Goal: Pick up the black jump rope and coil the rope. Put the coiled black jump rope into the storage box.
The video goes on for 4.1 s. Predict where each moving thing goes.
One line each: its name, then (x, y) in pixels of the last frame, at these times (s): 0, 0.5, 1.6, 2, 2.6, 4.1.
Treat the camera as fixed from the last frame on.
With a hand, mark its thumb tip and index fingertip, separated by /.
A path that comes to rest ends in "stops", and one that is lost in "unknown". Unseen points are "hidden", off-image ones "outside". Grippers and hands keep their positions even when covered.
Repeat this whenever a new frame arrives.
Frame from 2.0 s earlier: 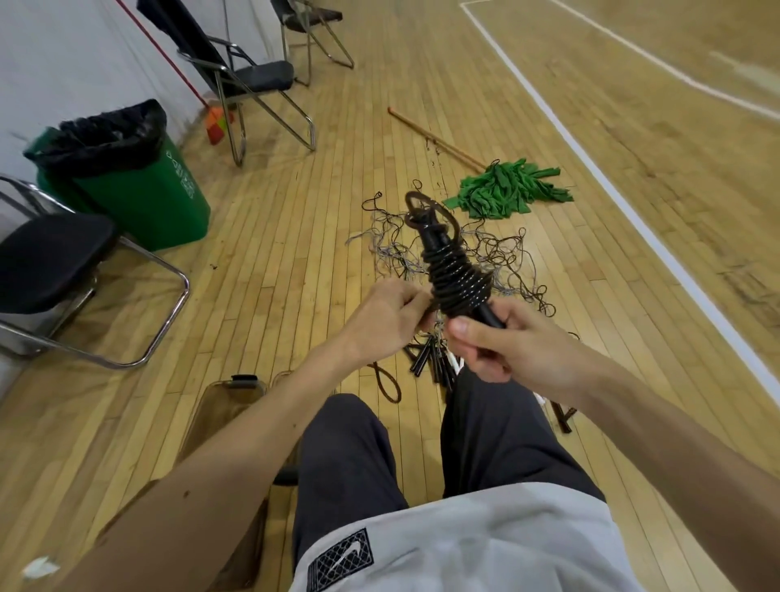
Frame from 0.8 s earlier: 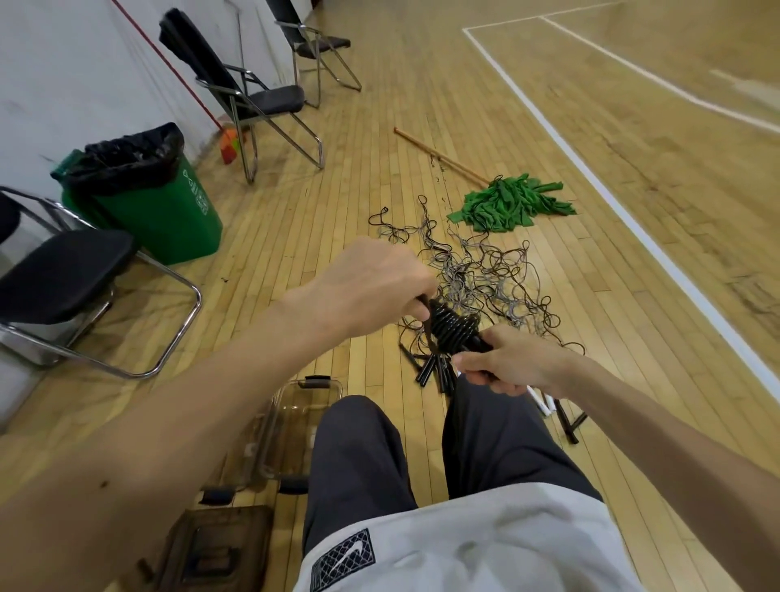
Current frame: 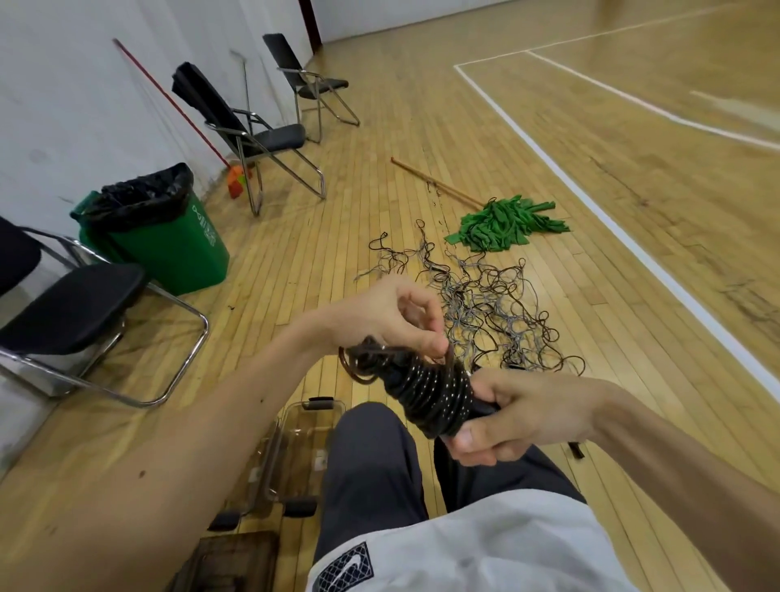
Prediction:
black jump rope: (431, 393) (434, 331) (294, 419) (304, 471) (312, 455) hidden
left hand: (452, 359)/(439, 345) (414, 324)/(426, 340) (284, 418)/(297, 428) (296, 473)/(300, 478) (292, 451)/(292, 457) (422, 381)/(423, 376)
right hand: (448, 443)/(480, 449) (429, 373)/(434, 381) (279, 412)/(309, 425) (299, 467)/(305, 463) (316, 434)/(318, 432) (415, 365)/(419, 371)

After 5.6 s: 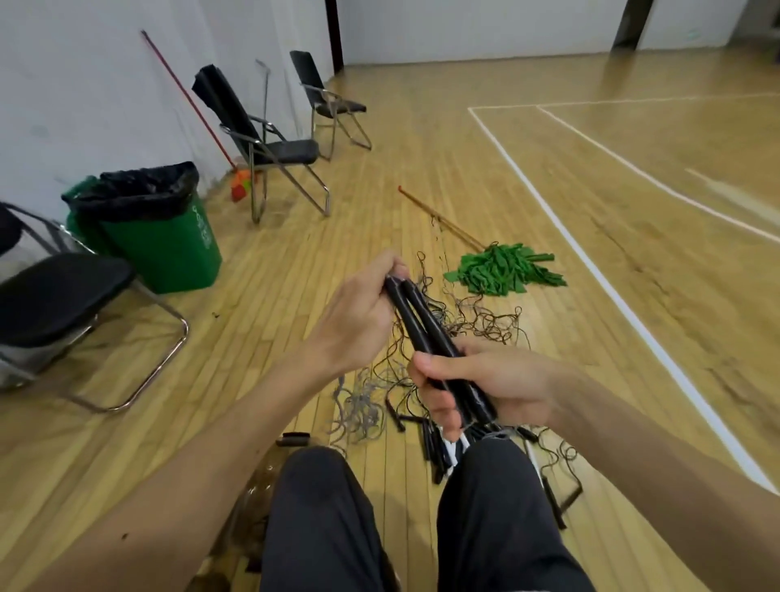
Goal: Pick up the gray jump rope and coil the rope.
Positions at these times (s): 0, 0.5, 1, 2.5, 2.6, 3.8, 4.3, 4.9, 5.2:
gray jump rope with black handles: (436, 349) (409, 360) (419, 339) (469, 296) (479, 288) (439, 361) (450, 331) (483, 262) (490, 281)
left hand: (387, 282)/(401, 292) (372, 291)/(369, 314) (408, 352)/(403, 337) (445, 216)/(479, 275) (445, 224)/(478, 275) (444, 337)/(446, 340) (468, 301)/(465, 311) (441, 303)/(446, 329) (441, 337)/(439, 338)
right hand: (410, 367)/(422, 387) (397, 379)/(397, 398) (405, 363)/(424, 375) (453, 326)/(444, 317) (456, 320)/(449, 316) (450, 388)/(466, 389) (442, 350)/(440, 342) (471, 305)/(486, 310) (482, 319)/(497, 323)

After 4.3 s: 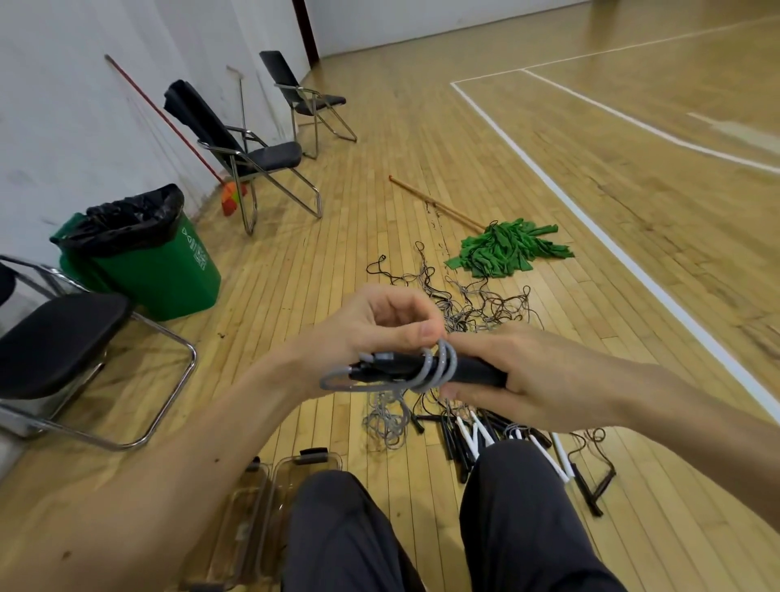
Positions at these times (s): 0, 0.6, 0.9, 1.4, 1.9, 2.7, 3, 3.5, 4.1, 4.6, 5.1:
gray jump rope with black handles: (435, 369) (469, 271) (482, 288) (455, 342) (412, 402) (390, 438) (402, 381) (452, 318) (478, 342) (412, 422) (381, 482)
left hand: (452, 332)/(451, 340) (429, 321)/(439, 349) (435, 358)/(434, 357) (431, 324)/(415, 329) (433, 320)/(408, 306) (441, 386)/(406, 371) (380, 378)/(377, 371) (410, 379)/(418, 411) (427, 397)/(408, 412) (397, 365)/(366, 347) (399, 365)/(371, 344)
right hand: (433, 383)/(431, 370) (463, 320)/(482, 321) (480, 327)/(497, 330) (464, 376)/(470, 372) (437, 438)/(452, 440) (417, 487)/(446, 483) (413, 451)/(419, 455) (452, 375)/(447, 379) (484, 382)/(493, 379) (442, 465)/(451, 454) (419, 526)/(442, 515)

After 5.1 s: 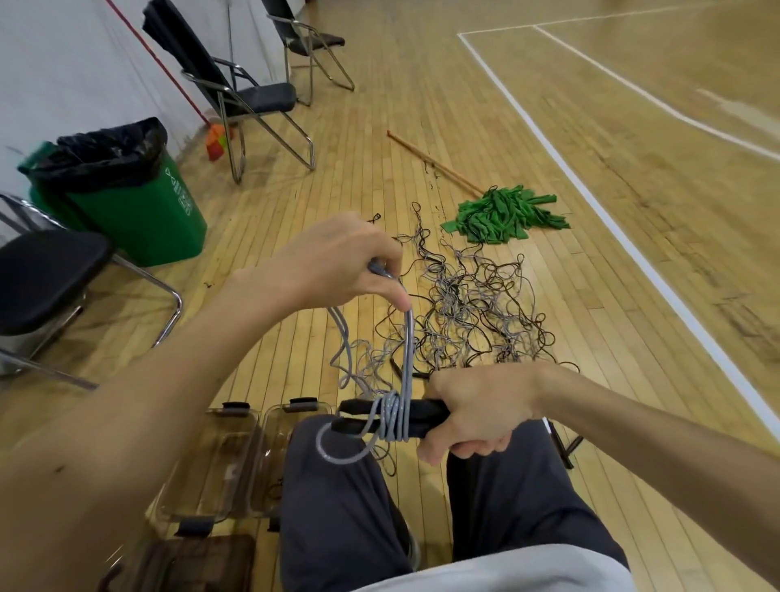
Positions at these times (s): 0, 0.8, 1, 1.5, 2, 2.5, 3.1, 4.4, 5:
gray jump rope with black handles: (394, 416) (396, 368) (414, 323) (454, 298) (483, 299) (439, 348) (392, 405) (454, 305) (465, 325)
left hand: (417, 304)/(386, 283) (408, 367)/(410, 371) (424, 366)/(414, 396) (442, 356)/(428, 403) (430, 348)/(410, 344) (425, 303)/(397, 298) (407, 296)/(378, 290) (422, 357)/(413, 394) (426, 370)/(408, 378)
right hand: (427, 459)/(454, 447) (417, 411)/(452, 413) (427, 376)/(460, 379) (463, 347)/(473, 337) (488, 339)/(500, 330) (448, 379)/(468, 380) (418, 437)/(427, 431) (456, 351)/(465, 342) (474, 361)/(476, 359)

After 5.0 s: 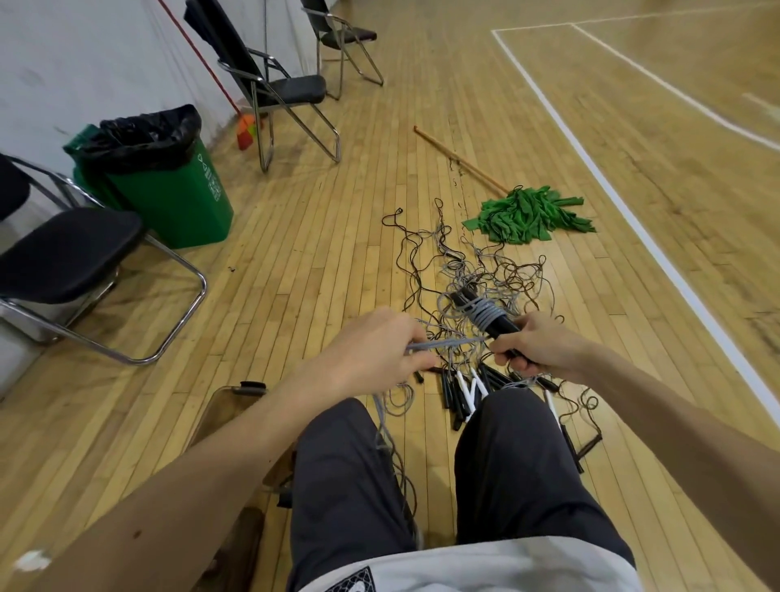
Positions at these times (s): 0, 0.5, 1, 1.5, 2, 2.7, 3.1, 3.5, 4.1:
gray jump rope with black handles: (484, 314) (448, 350) (412, 391) (431, 372) (445, 354) (490, 304) (507, 314) (485, 323) (417, 387)
left hand: (443, 352)/(425, 360) (455, 299)/(424, 281) (483, 294)/(452, 260) (450, 302)/(407, 302) (438, 323)/(399, 335) (454, 335)/(436, 379) (455, 348)/(431, 364) (479, 321)/(445, 309) (475, 327)/(438, 277)
right hand: (491, 351)/(493, 349) (454, 382)/(465, 382) (429, 427)/(440, 424) (449, 420)/(472, 420) (468, 413)/(486, 410) (481, 351)/(484, 345) (498, 353)/(501, 353) (475, 360)/(479, 362) (439, 433)/(439, 422)

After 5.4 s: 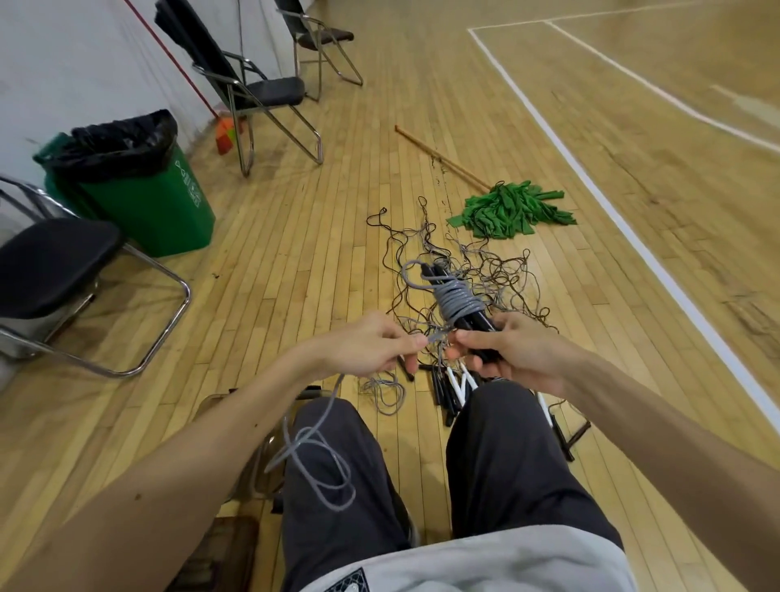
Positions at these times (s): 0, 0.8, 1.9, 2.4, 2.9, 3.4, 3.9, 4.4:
gray jump rope with black handles: (458, 302) (477, 309) (396, 412) (390, 398) (413, 319) (446, 306) (444, 319) (417, 362)
left hand: (426, 334)/(411, 370) (421, 370)/(408, 391) (450, 303)/(401, 281) (431, 302)/(383, 310) (409, 336)/(398, 365) (411, 347)/(389, 386) (420, 344)/(394, 350) (449, 332)/(414, 309)
right hand: (454, 337)/(449, 339) (479, 338)/(483, 345) (431, 438)/(443, 438) (413, 433)/(447, 434) (423, 363)/(422, 368) (450, 342)/(462, 345) (447, 346)/(461, 351) (428, 392)/(452, 393)

